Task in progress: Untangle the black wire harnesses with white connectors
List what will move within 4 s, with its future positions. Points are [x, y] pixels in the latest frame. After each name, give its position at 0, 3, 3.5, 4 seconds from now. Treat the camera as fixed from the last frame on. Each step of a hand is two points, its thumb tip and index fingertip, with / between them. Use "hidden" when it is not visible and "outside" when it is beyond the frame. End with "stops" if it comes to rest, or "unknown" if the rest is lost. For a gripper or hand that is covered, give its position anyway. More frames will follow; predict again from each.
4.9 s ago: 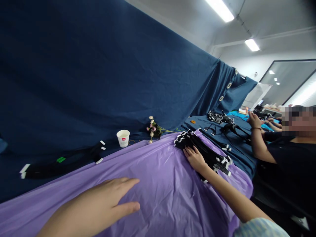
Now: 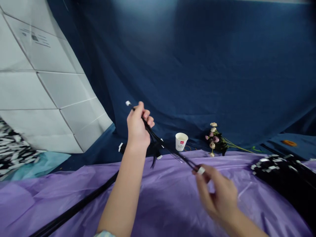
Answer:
black wire harness with white connectors: [157, 140] [175, 144] [175, 146] [175, 140]
left hand: [144, 101]/[143, 112] [174, 113]/[171, 121] [176, 113]/[172, 120] [166, 107]/[164, 116]

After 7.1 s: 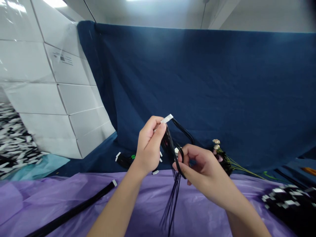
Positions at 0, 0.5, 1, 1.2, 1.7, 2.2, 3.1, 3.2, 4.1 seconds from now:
black wire harness with white connectors: [175, 155] [174, 153] [171, 147] [172, 148] [175, 149] [175, 149] [163, 142] [162, 142] [157, 140]
left hand: [166, 122]/[168, 130] [166, 122]/[168, 129] [159, 119]/[163, 126] [160, 120]/[163, 126] [166, 121]/[169, 128] [167, 123]/[171, 128] [144, 115]/[148, 120] [142, 116]/[146, 120] [138, 112]/[143, 119]
right hand: [175, 162]/[186, 169] [173, 165]/[182, 158] [180, 156]/[183, 155] [181, 154]/[185, 154] [190, 155]/[191, 154] [193, 157]/[193, 157] [165, 147]/[169, 154] [165, 146]/[168, 155] [165, 158]/[177, 171]

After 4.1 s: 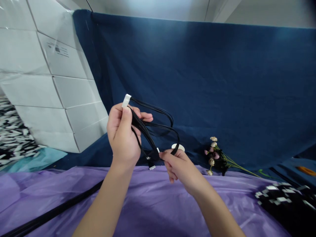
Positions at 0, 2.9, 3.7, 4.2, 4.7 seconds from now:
black wire harness with white connectors: [151, 135] outside outside outside outside
left hand: [130, 105]/[135, 112] [152, 170]/[157, 169] [168, 208]/[169, 210] [169, 199]/[170, 194] [169, 199]/[168, 209]

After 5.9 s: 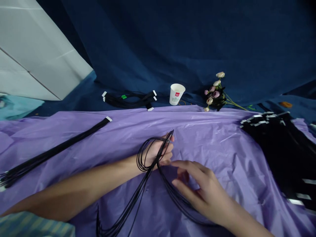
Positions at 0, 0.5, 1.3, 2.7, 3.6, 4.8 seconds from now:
black wire harness with white connectors: [154, 165] [168, 179] [167, 171] [177, 181] [178, 184] [178, 187]
left hand: [173, 137]/[174, 141] [178, 140]/[179, 148] [178, 141]/[178, 150] [179, 141]/[177, 150] [180, 144]/[179, 154] [179, 145]/[181, 157]
right hand: [176, 182]/[170, 167] [169, 188]/[166, 184] [168, 180]/[175, 188] [260, 178]/[242, 162] [199, 164]/[196, 165] [196, 166]/[193, 164]

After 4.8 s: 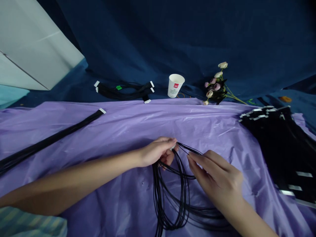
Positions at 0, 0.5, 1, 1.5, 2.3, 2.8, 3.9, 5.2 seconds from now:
right hand: [193, 160]/[190, 158] [191, 159]/[189, 159] [189, 158]/[184, 154] [191, 166]/[195, 170] [174, 195]/[162, 188] [192, 193]/[191, 200] [193, 157]/[191, 157] [189, 155]/[190, 159]

